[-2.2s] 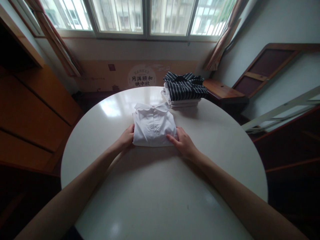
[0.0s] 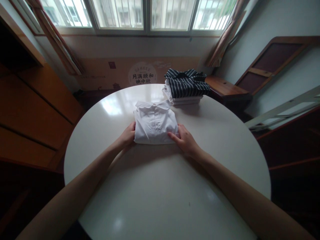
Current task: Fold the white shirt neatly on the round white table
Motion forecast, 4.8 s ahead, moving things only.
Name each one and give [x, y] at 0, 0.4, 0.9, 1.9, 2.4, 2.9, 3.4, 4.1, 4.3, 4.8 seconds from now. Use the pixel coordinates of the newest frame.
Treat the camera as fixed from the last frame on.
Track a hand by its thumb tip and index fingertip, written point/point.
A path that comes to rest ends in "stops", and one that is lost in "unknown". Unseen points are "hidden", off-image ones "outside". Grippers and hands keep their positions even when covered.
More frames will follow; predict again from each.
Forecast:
left hand: [144, 131]/[145, 123] [144, 131]/[145, 123] [144, 129]/[143, 122] [136, 116]/[146, 120] [135, 120]/[141, 119] [141, 128]/[142, 124] stops
right hand: [168, 132]/[171, 132] [168, 132]/[172, 131] [175, 127]/[173, 133] [173, 130]/[175, 134] stops

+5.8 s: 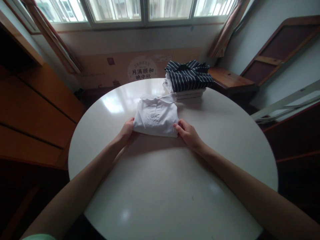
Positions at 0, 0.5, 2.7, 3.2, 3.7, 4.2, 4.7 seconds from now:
right hand: [174, 125]/[177, 130] [174, 125]/[177, 129] [175, 124]/[171, 126] [175, 122]/[175, 126] [176, 121]/[177, 125] [177, 121]/[177, 123] [174, 122]/[175, 125]

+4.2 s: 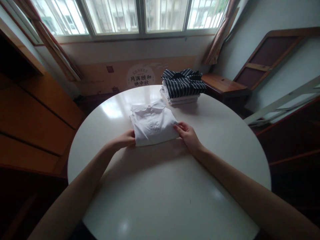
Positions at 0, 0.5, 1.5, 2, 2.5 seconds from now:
left hand: [140, 142]/[146, 138] [139, 131]/[142, 130] [137, 138]/[145, 134] [141, 135]/[145, 130] [141, 134]/[144, 129]

